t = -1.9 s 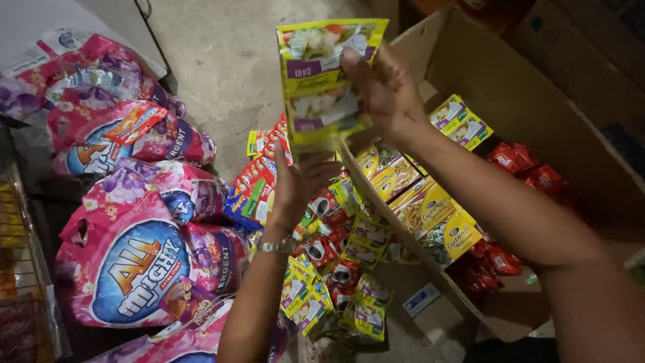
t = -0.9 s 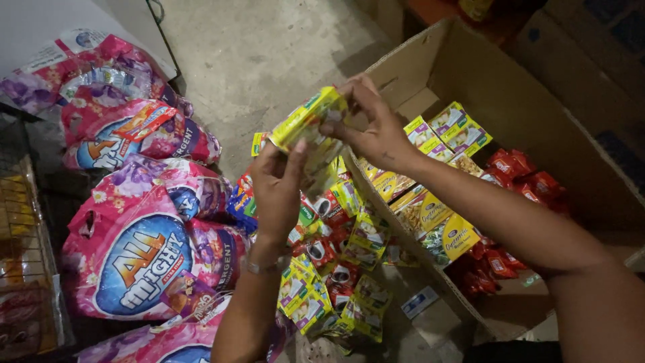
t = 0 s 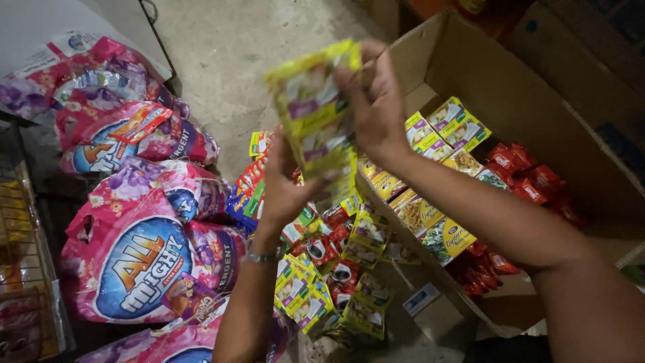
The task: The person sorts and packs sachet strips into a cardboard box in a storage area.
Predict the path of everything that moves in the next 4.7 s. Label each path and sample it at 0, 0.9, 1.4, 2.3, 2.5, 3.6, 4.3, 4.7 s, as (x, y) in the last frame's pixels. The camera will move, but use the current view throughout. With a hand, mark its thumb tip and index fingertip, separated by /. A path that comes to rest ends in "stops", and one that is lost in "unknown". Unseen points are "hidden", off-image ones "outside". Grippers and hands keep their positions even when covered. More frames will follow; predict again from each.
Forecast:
yellow Knorr sachet strip: (317, 113) (314, 130) (370, 143) (451, 118) (452, 116) (463, 122) stops
left hand: (322, 166)/(287, 126) (272, 134)/(297, 117) (342, 145)/(348, 134) (421, 198)/(419, 189) (420, 200)/(418, 190) (328, 186)/(324, 181) (343, 194)/(341, 192) (344, 200)/(340, 198)
right hand: (336, 75)/(347, 59) (321, 99)/(332, 84) (363, 118)/(360, 103) (449, 126)/(453, 90) (449, 139)/(441, 100) (310, 168)/(307, 162) (315, 167)/(313, 161) (348, 144)/(340, 131)

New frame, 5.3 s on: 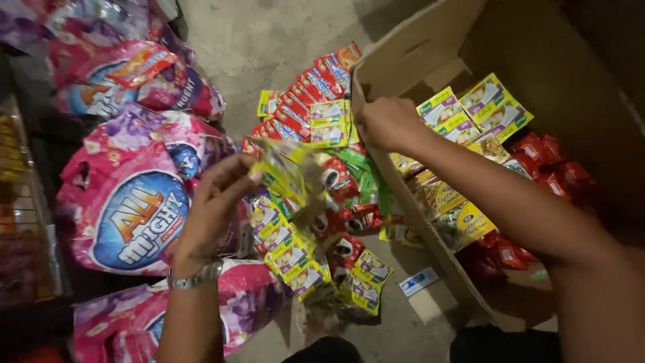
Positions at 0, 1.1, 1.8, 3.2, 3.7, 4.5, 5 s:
yellow Knorr sachet strip: (287, 182) (323, 144) (290, 139) (352, 129) (402, 85) (352, 123) (427, 27)
left hand: (265, 178)/(273, 175) (228, 28)/outside (315, 64)/(312, 45) (343, 79)/(341, 58) (370, 137)/(371, 111) (363, 85)/(371, 68) (336, 114)/(344, 84)
right hand: (366, 132)/(362, 123) (348, 69)/(354, 72) (382, 6)/(383, 21) outside outside outside outside

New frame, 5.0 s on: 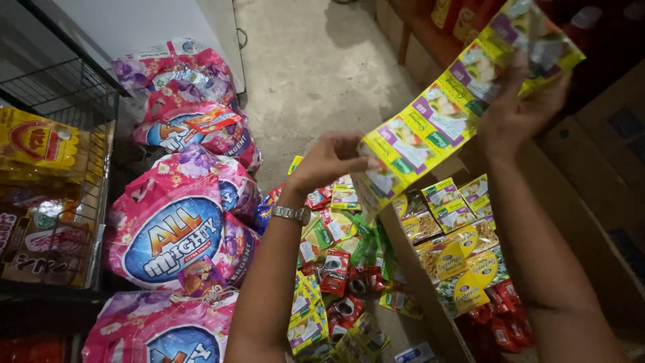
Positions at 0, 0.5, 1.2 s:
yellow Knorr sachet strip: (448, 111) (382, 143) (392, 145)
left hand: (375, 167)/(383, 149) (367, 105)/(357, 107) (374, 107)/(362, 107)
right hand: (523, 59)/(546, 49) (410, 118)/(399, 106) (401, 122)/(404, 112)

